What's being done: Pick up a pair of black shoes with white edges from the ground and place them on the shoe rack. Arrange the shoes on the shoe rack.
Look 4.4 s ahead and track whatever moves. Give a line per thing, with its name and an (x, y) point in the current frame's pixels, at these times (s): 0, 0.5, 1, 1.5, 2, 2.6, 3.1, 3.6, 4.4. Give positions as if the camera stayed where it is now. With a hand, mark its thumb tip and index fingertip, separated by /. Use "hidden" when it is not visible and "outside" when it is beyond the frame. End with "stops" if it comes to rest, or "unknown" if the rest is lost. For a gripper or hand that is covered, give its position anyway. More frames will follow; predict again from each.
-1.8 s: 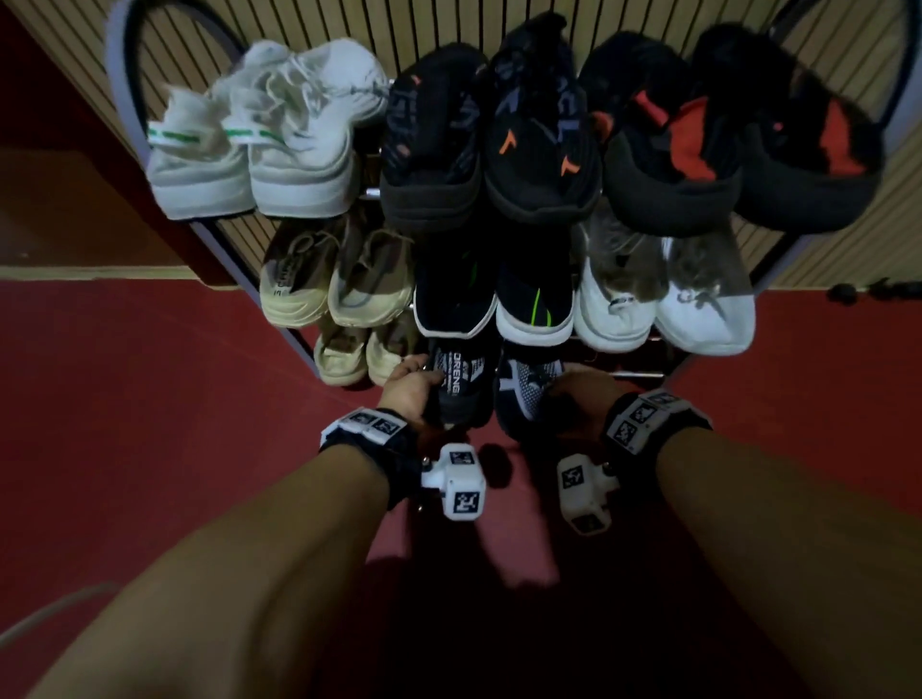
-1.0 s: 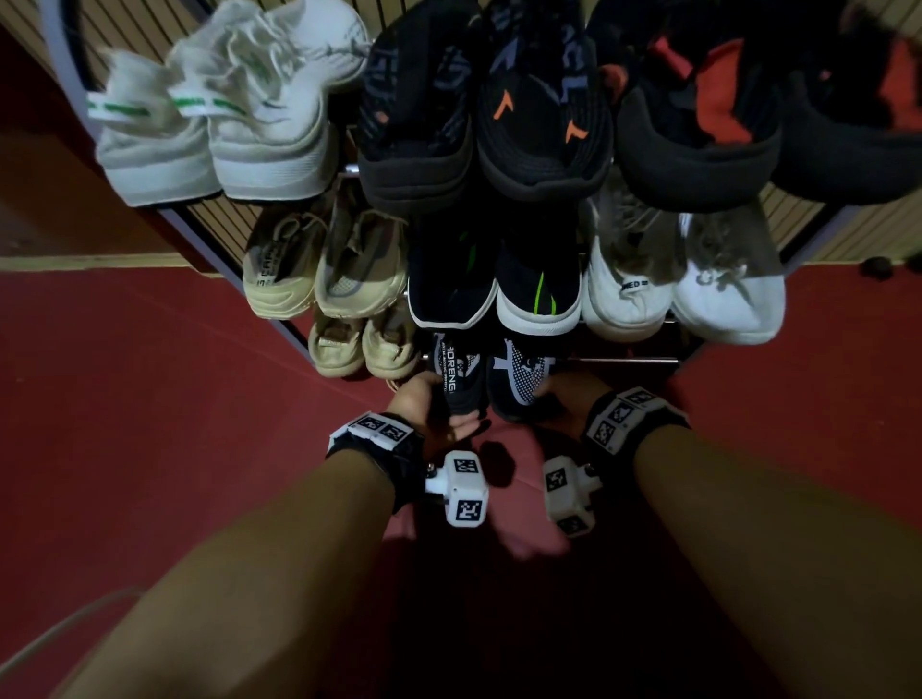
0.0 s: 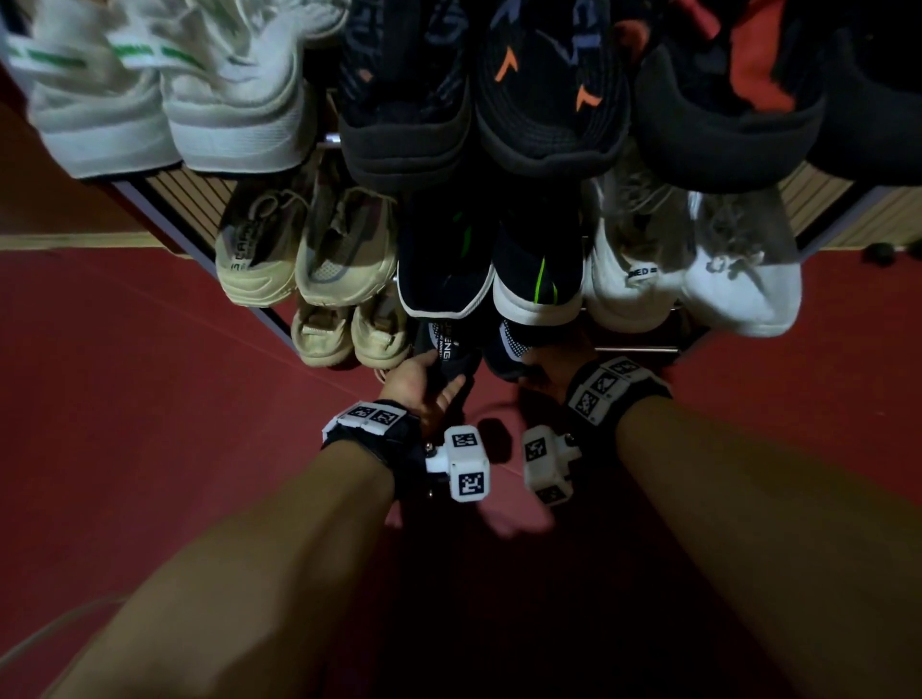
black shoe with orange marks: (406, 84) (406, 84) (406, 84) (406, 84) (406, 84) (406, 84) (406, 84) (406, 84) (408, 23)
left hand: (439, 354)/(449, 346) (442, 352)/(458, 341) (441, 367)/(462, 367) (389, 388)/(395, 387) (237, 375)/(240, 381) outside (57, 186)/(5, 92) (88, 142)/(44, 64) (370, 145)/(362, 57)
right hand: (518, 356)/(526, 345) (524, 368)/(534, 360) (524, 372)/(530, 365) (497, 393)/(495, 393) (458, 366)/(453, 355) (160, 231)/(203, 113) (225, 163)/(213, 42) (211, 178)/(223, 58) (554, 195)/(551, 89)

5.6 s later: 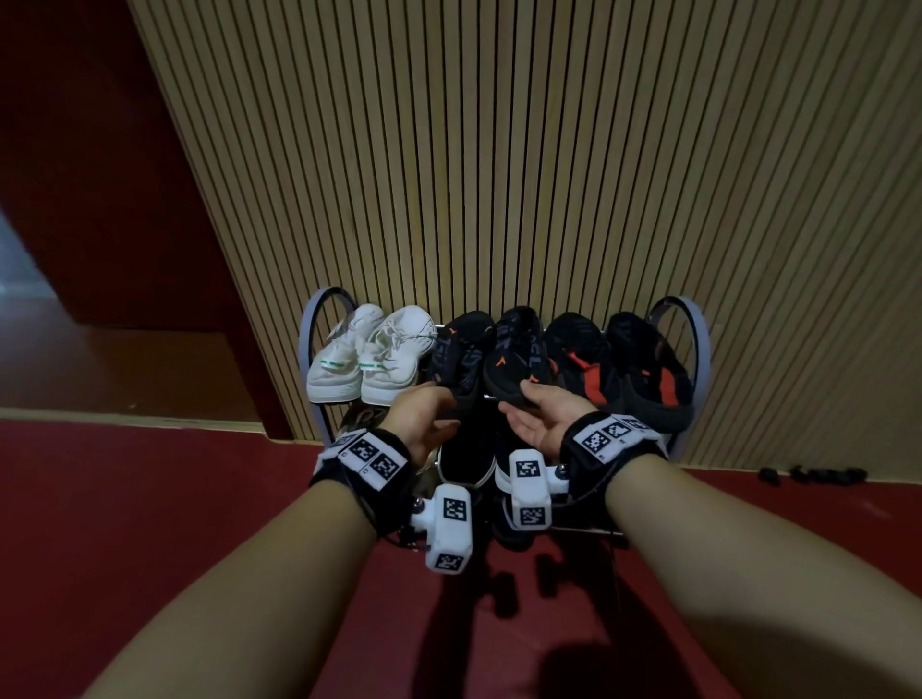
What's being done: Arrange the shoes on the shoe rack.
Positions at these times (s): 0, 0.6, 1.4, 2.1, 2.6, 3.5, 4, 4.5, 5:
black shoe with orange marks: (519, 355) (486, 301) (520, 360) (478, 316) (514, 346) (509, 355) (515, 353) stops
black shoe with orange marks: (460, 356) (467, 364) (467, 364) (476, 351) (480, 345) (466, 356) stops
left hand: (456, 406)/(468, 387) (433, 346)/(437, 348) (450, 432)/(458, 380) (460, 361)/(471, 363) (465, 375)/(462, 358) (473, 406)/(450, 380) (470, 400)/(453, 389) (469, 398)/(449, 396) (477, 404)/(451, 367)
right hand: (515, 385)/(512, 384) (552, 346)/(544, 329) (612, 267)/(606, 257) (487, 389)/(493, 378) (523, 378)/(510, 385) (485, 373)/(516, 345) (489, 411)/(513, 400) (496, 412)/(521, 393) (496, 435)/(492, 373)

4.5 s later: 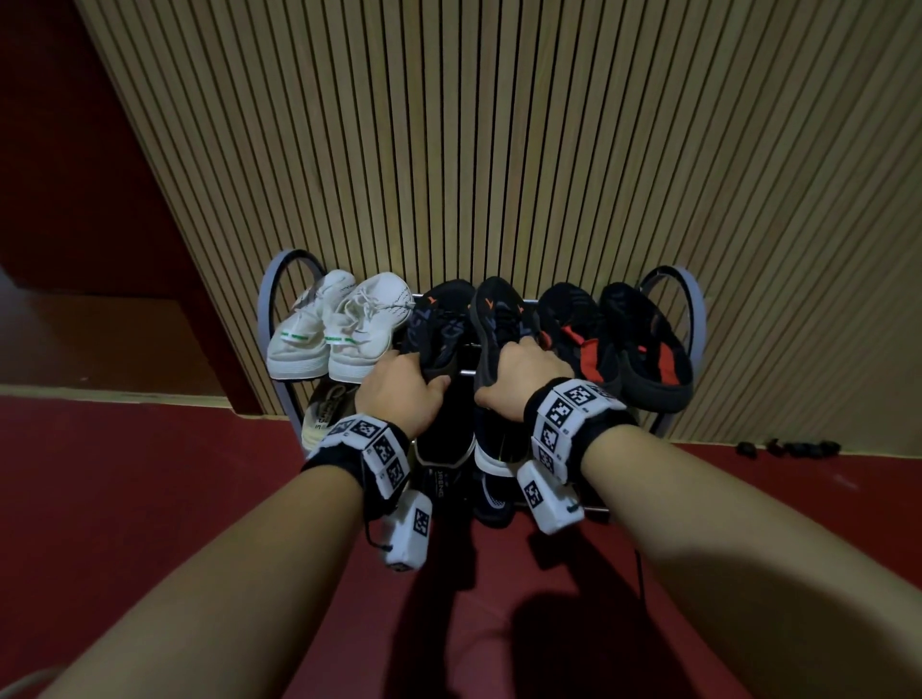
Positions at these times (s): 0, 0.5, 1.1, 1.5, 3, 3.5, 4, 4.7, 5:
left hand: (447, 375)/(426, 371) (456, 380)/(428, 340) (444, 358)/(418, 347) (443, 351)/(425, 351) (497, 373)/(476, 326) (531, 398)/(498, 342) (531, 383)/(495, 331) (499, 395)/(473, 342) (411, 411)/(397, 387)
right hand: (476, 390)/(504, 369) (476, 415)/(473, 347) (494, 359)/(503, 324) (484, 379)/(492, 341) (545, 376)/(551, 328) (557, 405)/(565, 341) (552, 405)/(559, 346) (499, 374)/(511, 315) (438, 399)/(424, 343)

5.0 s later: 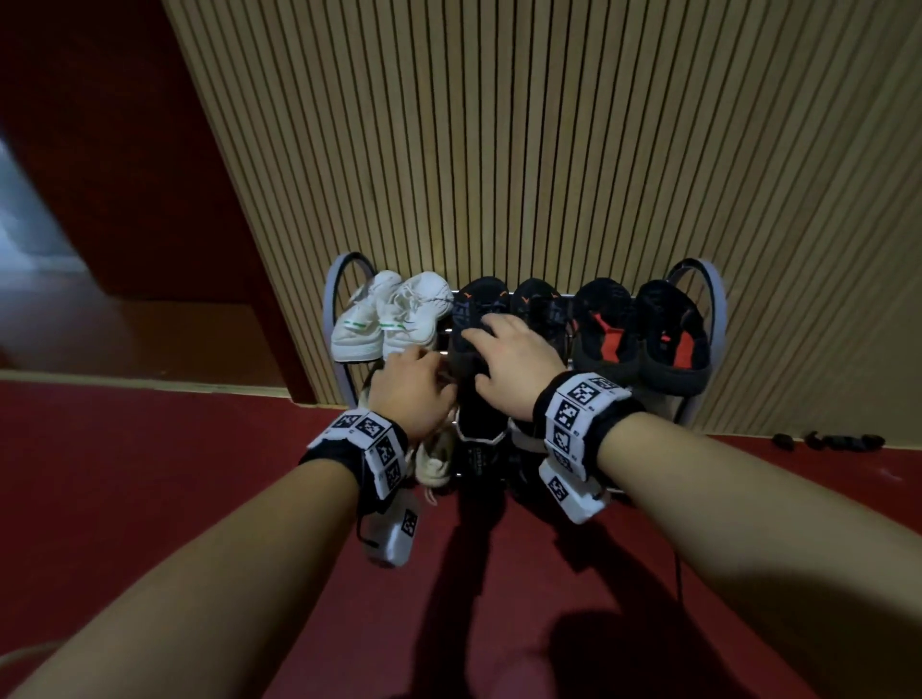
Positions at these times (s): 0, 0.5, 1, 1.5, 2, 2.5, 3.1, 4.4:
beige sneaker: hidden (420, 397) (427, 399) (422, 389) (402, 384) (422, 383) (425, 412) (356, 416)
left hand: (455, 384)/(443, 366) (363, 427)/(359, 407) (371, 445)/(373, 418) (374, 440)/(375, 411) (401, 420)/(393, 376) (399, 418)/(390, 379) (380, 474)/(384, 425) (361, 406)/(347, 420)
right hand: (479, 372)/(466, 326) (436, 439)/(422, 417) (417, 444)/(416, 418) (406, 409)/(404, 398) (402, 400)/(391, 372) (419, 342)/(429, 360) (471, 391)/(463, 374) (380, 418)/(376, 404)

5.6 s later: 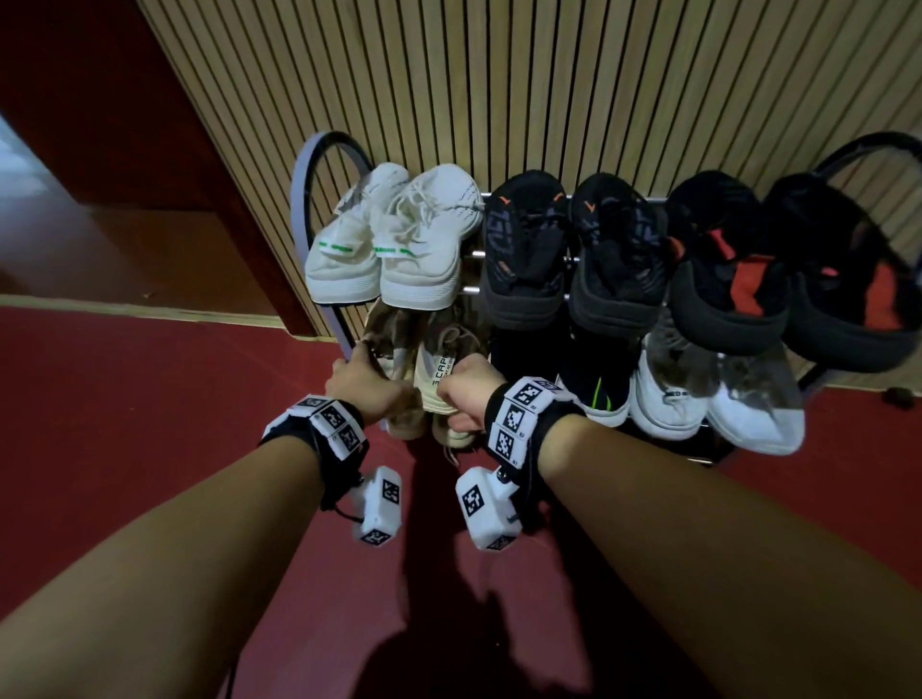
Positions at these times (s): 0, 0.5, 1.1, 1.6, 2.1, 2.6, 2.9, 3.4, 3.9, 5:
black sneaker with green stripes and white sole: (523, 356) (523, 356) (523, 356) (523, 356) (523, 356) (523, 356) (523, 356) (529, 371) (531, 369) (450, 415)
left hand: (417, 381)/(375, 346) (413, 377)/(377, 350) (408, 384)/(376, 355) (390, 382)/(368, 353) (398, 381)/(368, 359) (388, 375)/(365, 361) (421, 372)/(408, 370) (521, 399)/(499, 355) (512, 399)/(503, 365) (359, 390)/(369, 380)
right hand: (442, 392)/(451, 384) (442, 393)/(449, 389) (438, 374)/(445, 379) (440, 381)/(441, 367) (455, 381)/(452, 366) (463, 386)/(441, 360) (521, 384)/(496, 377) (598, 402)/(584, 362) (598, 407)/(581, 361) (536, 378)/(550, 344)

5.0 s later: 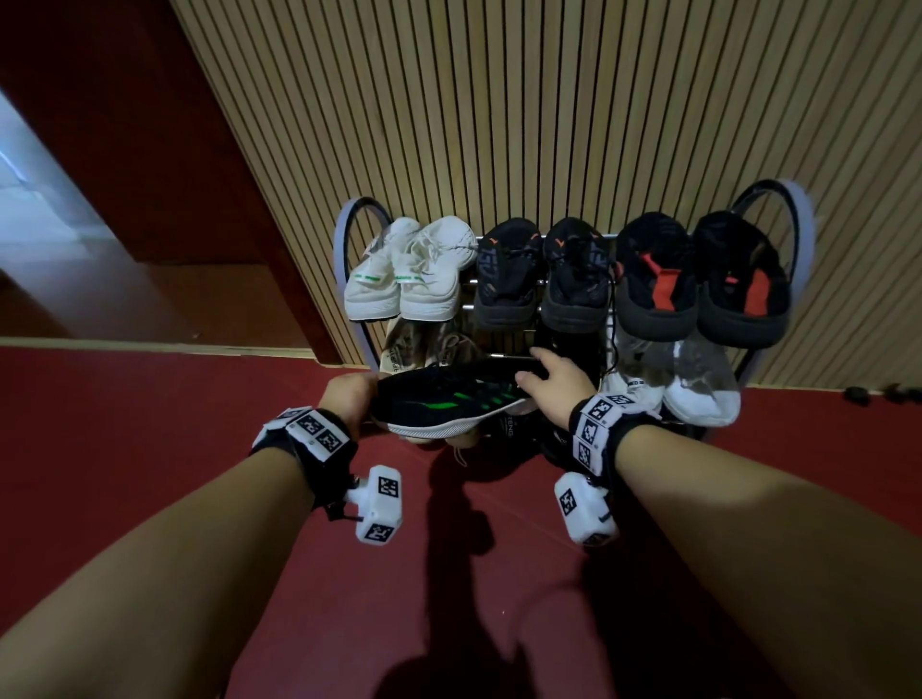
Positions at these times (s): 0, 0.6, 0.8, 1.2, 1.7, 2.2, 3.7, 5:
black sneaker with green stripes and white sole: (454, 398) (462, 436) (475, 452) (486, 424) (497, 384) (497, 364) (517, 369) (509, 358)
left hand: (385, 383)/(392, 377) (391, 392)/(407, 388) (396, 400)/(423, 391) (417, 363)/(413, 353) (457, 395)/(466, 377) (513, 404)/(471, 349) (530, 404)/(505, 375) (530, 382)/(503, 370)
right hand: (519, 370)/(531, 347) (519, 446)/(515, 417) (533, 471)/(523, 454) (529, 446)/(536, 446) (513, 401)/(524, 416) (510, 371)/(512, 398) (565, 403)/(557, 357) (560, 401)/(555, 377)

